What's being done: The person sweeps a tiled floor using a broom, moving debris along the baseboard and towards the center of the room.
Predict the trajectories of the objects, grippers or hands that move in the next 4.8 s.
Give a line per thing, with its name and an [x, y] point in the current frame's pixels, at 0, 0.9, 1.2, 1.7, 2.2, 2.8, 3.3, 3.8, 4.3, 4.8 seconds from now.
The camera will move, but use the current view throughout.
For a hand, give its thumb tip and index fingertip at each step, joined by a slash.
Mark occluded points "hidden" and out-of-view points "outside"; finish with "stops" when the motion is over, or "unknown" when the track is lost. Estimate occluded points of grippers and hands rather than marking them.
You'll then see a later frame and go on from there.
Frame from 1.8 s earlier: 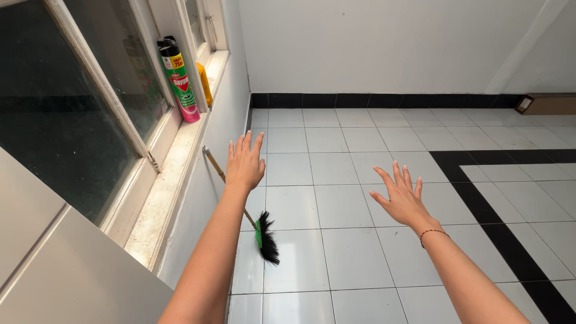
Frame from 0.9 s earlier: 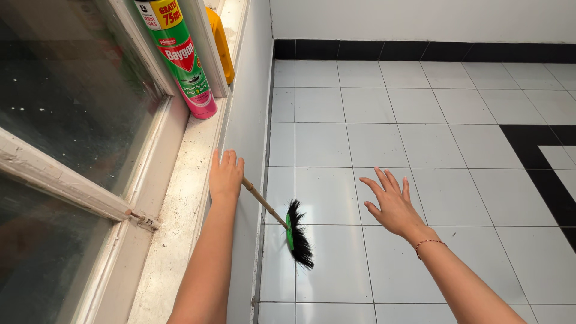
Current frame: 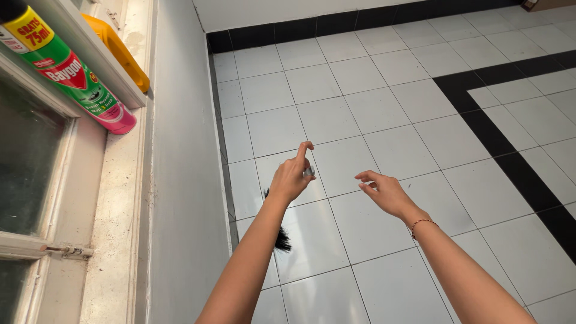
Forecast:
broom with bamboo handle and black bristles: [283, 229] [328, 207] [310, 204] [283, 237] [322, 211] [340, 220] [294, 219] [336, 174] [265, 183] [318, 150]
left hand: [312, 178]/[309, 148] [339, 195]/[344, 163] [292, 193]/[294, 176] [231, 207]/[239, 200] [195, 236]/[201, 227] [203, 243]/[210, 232] [195, 225]/[203, 216] [207, 196]/[209, 189] [204, 170]/[207, 163] [183, 135]/[187, 133]
right hand: [360, 185]/[357, 181] [379, 201]/[381, 200] [353, 217]/[367, 222] [350, 230]/[344, 225] [375, 193]/[381, 184] [397, 211]/[396, 215] [353, 204]/[355, 199] [375, 162]/[381, 160] [321, 167]/[324, 167] [352, 122]/[360, 120]

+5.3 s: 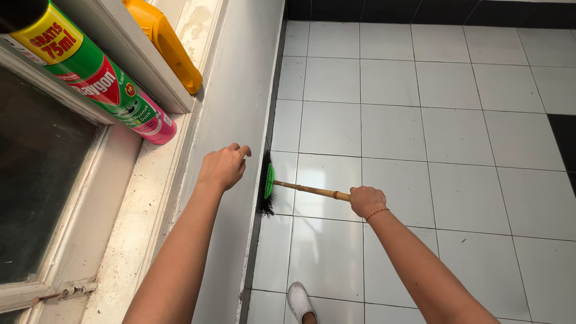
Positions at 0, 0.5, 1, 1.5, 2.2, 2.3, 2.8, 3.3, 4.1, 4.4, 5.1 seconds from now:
broom with bamboo handle and black bristles: [298, 187] [365, 180] [327, 172] [382, 146] [335, 140] [365, 131] [327, 95] [394, 64] [346, 46] [381, 30] [341, 15]
left hand: [239, 161]/[245, 155] [228, 162]/[234, 157] [250, 157]/[253, 153] [256, 129]/[259, 127] [242, 91]/[247, 89] [241, 88]/[246, 85] [254, 58]/[258, 58] [261, 28]/[264, 27] outside outside outside
right hand: [361, 202]/[363, 203] [439, 187]/[458, 191] [375, 187]/[379, 188] [432, 144]/[444, 142] [384, 136]/[388, 138] [420, 131]/[418, 133] [374, 98]/[383, 98] [434, 56]/[436, 60] [392, 46]/[392, 48] [413, 26]/[419, 28] [378, 15]/[379, 19]

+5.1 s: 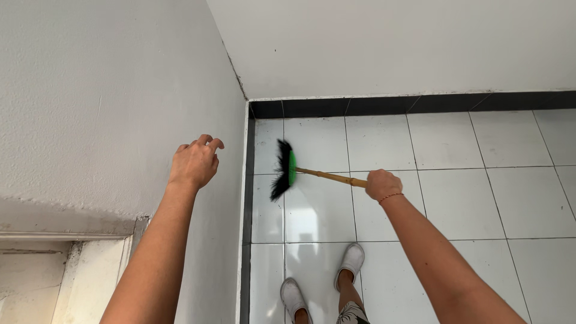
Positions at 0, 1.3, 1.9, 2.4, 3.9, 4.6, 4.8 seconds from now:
broom with bamboo handle and black bristles: [320, 174] [357, 116] [350, 96] [429, 113] [447, 139] [418, 84] [447, 107]
left hand: [211, 157]/[218, 148] [225, 64]/[233, 57] [286, 23]/[295, 20] [332, 22]/[341, 21] [389, 27]/[401, 22] [388, 1]/[396, 2] [389, 0]/[396, 2]
right hand: [373, 187]/[374, 188] [402, 132]/[410, 138] [376, 125]/[381, 130] [478, 135]/[477, 144] [500, 170]/[505, 174] [450, 117]/[454, 122] [488, 138]/[488, 140]

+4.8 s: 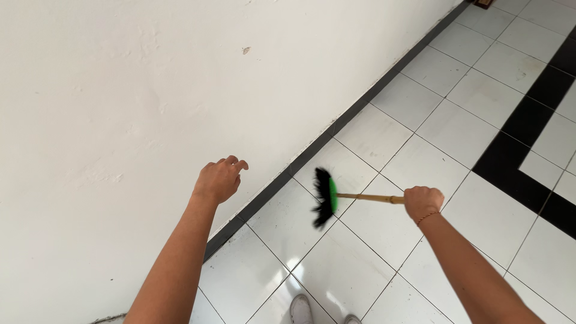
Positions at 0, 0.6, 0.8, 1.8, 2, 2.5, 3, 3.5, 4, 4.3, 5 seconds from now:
broom with bamboo handle and black bristles: [358, 196] [373, 247] [388, 259] [407, 280] [446, 247] outside [510, 292] outside [557, 313] outside outside
left hand: [234, 176]/[242, 169] [270, 183]/[280, 181] [270, 191]/[280, 188] outside outside outside outside outside outside outside outside
right hand: [418, 207]/[418, 208] [456, 255]/[463, 255] [468, 274]/[478, 272] [465, 251]/[468, 246] [502, 220]/[507, 218] [514, 319]/[517, 308] [572, 279]/[575, 279] outside/[563, 312] outside outside outside

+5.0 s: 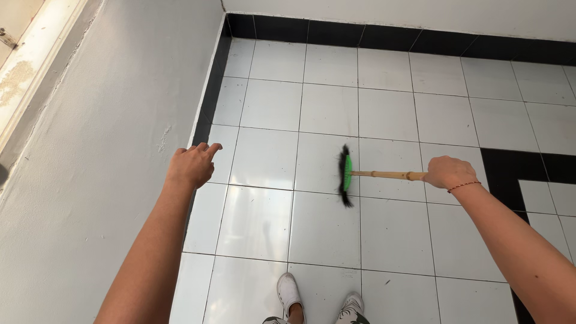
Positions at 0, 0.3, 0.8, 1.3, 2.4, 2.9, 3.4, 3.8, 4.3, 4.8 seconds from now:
broom with bamboo handle and black bristles: [373, 174] [313, 207] [432, 220] [316, 270] outside outside outside outside outside outside
left hand: [204, 164]/[216, 147] [219, 178]/[232, 161] [239, 212]/[249, 200] [234, 247]/[246, 235] outside outside outside outside outside outside
right hand: [424, 183]/[437, 188] [371, 226]/[386, 234] [480, 233]/[487, 238] [380, 294]/[395, 298] outside outside outside outside outside outside

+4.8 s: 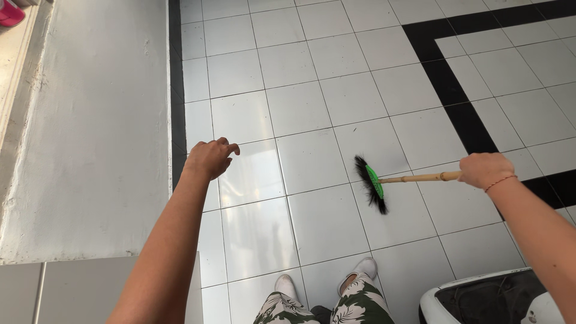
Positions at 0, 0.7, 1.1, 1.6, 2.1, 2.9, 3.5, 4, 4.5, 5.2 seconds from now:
broom with bamboo handle and black bristles: [403, 179] [432, 191] [459, 200] [491, 168] [434, 118] [435, 57] [392, 50] [339, 33] [395, 2] outside
left hand: [228, 159]/[234, 153] [308, 155]/[313, 151] [330, 145]/[333, 142] [343, 137]/[346, 135] [362, 88]/[364, 85] [331, 75]/[331, 72] [286, 58]/[286, 57] [292, 29]/[292, 28] outside outside
right hand: [463, 180]/[471, 178] [494, 189]/[508, 188] [558, 184]/[560, 178] [563, 167]/[568, 171] [504, 106]/[512, 105] [484, 39]/[491, 40] [429, 31]/[432, 35] [379, 24]/[384, 26] outside outside

